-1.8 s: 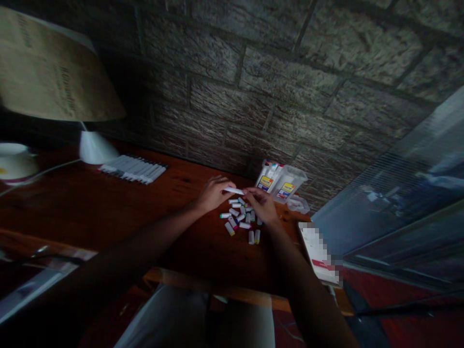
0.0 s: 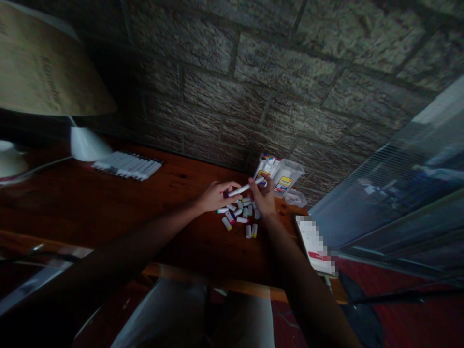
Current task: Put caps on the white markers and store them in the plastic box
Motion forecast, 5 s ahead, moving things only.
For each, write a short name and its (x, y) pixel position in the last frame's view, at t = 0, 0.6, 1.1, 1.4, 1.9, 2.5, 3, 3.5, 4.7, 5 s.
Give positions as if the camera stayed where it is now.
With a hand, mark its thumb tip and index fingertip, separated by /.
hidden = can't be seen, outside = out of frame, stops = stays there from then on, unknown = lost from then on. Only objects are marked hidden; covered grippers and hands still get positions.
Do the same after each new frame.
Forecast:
white marker: (246, 188) (243, 185) (239, 183) (241, 186) (239, 190) (239, 193) (237, 185) (233, 189) stops
left hand: (240, 197)/(241, 189) (237, 193)/(241, 184) (236, 189)/(237, 185) (235, 191)/(237, 187) (234, 190)/(235, 185) (237, 193)/(240, 183) (229, 177)/(230, 171) (229, 175)/(225, 185) (230, 176)/(225, 186) (233, 179)/(228, 185)
right hand: (250, 179)/(259, 173) (249, 180)/(259, 171) (253, 178)/(256, 177) (251, 179)/(250, 184) (242, 187)/(242, 198) (235, 195)/(234, 196) (238, 190)/(238, 191) (231, 197)/(234, 185) (261, 176)/(237, 186) (260, 176)/(237, 187)

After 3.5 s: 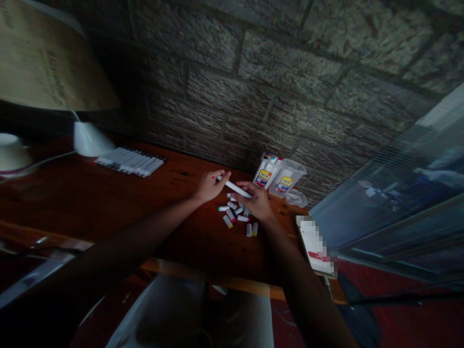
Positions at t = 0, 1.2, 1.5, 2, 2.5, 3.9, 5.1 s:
left hand: (231, 173)/(226, 183) (232, 174)/(227, 184) (234, 178)/(230, 184) (230, 171)/(231, 173) (230, 169)/(228, 175) (234, 175)/(233, 183) (233, 175)/(232, 182)
right hand: (233, 195)/(236, 184) (263, 176)/(239, 185) (262, 175)/(239, 186) (262, 175)/(235, 186) (256, 176)/(235, 183) (235, 190)/(236, 198) (235, 190)/(236, 196)

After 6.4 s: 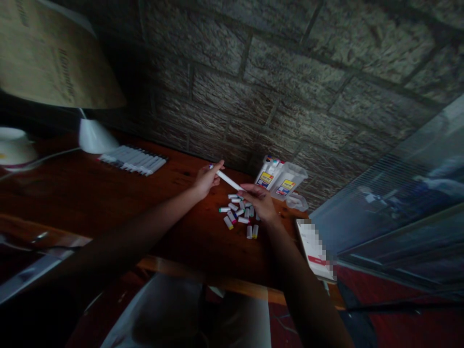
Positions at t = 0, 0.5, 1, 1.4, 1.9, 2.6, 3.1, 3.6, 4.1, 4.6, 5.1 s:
white marker: (228, 180) (226, 179) (226, 179) (226, 178) (226, 177) (227, 175) (227, 176) (227, 177) (232, 177) (242, 185) (243, 186)
left hand: (225, 160)/(223, 169) (233, 173)/(232, 179) (233, 173)/(231, 177) (234, 173)/(230, 179) (234, 172)/(232, 178) (235, 176)/(233, 171) (235, 175)/(233, 174) (238, 178)/(234, 180) stops
right hand: (240, 193)/(241, 186) (239, 193)/(240, 185) (240, 192)/(242, 185) (240, 191)/(241, 186) (241, 189)/(242, 184) (246, 185)/(242, 183) (244, 186)/(241, 184) (240, 189)/(238, 186) (239, 190)/(237, 183) (242, 189)/(239, 191) (243, 188)/(245, 200)

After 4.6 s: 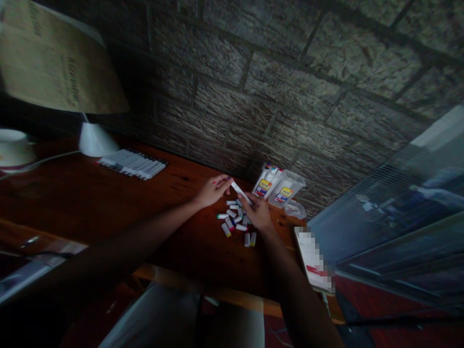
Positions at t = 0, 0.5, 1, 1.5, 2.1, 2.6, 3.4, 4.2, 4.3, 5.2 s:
right hand: (240, 196)/(237, 198) (242, 195)/(243, 207) (240, 194)/(237, 200) (240, 195)/(242, 208) (241, 194)/(238, 203) (239, 196)/(236, 203) (237, 198)/(237, 207) (238, 196)/(244, 211) (238, 196)/(243, 210) (251, 187)/(243, 195)

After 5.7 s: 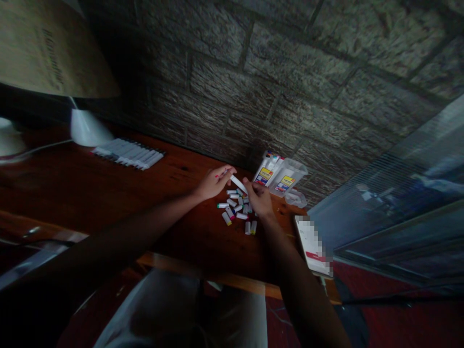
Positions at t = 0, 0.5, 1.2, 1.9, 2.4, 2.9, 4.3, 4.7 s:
white marker: (241, 186) (241, 186) (242, 181) (241, 184) (241, 184) (241, 185) (250, 182) (258, 185)
left hand: (235, 173)/(236, 175) (239, 184)/(235, 182) (239, 183)/(237, 181) (239, 186)/(237, 186) (239, 187)/(238, 184) (239, 188)/(238, 185) (242, 193)/(246, 179) (245, 201)/(245, 192)
right hand: (245, 180)/(244, 194) (249, 178)/(244, 188) (254, 176)/(249, 181) (250, 178)/(246, 184) (245, 181)/(243, 183) (243, 183)/(241, 184) (260, 176)/(270, 169) (269, 176)/(276, 173)

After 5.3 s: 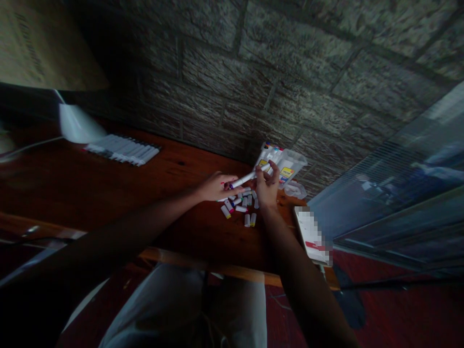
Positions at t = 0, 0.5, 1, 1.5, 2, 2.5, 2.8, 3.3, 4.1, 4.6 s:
white marker: (251, 176) (253, 176) (256, 174) (259, 177) (260, 179) (258, 181) (257, 182) (255, 176) (241, 173) (237, 178)
left hand: (242, 191)/(237, 191) (242, 191)/(235, 191) (243, 194)/(238, 193) (243, 193)/(240, 192) (243, 189)/(241, 190) (242, 203)/(243, 192) (243, 205)/(244, 194) (237, 194)/(242, 187) (236, 178)/(236, 175) (238, 182)/(236, 181)
right hand: (259, 166)/(268, 161) (261, 166)/(272, 162) (255, 169)/(274, 159) (260, 170)/(275, 161) (261, 170)/(271, 161) (258, 170)/(271, 159) (257, 171)/(268, 162) (257, 167)/(272, 159) (246, 171)/(247, 173) (239, 177)/(239, 177)

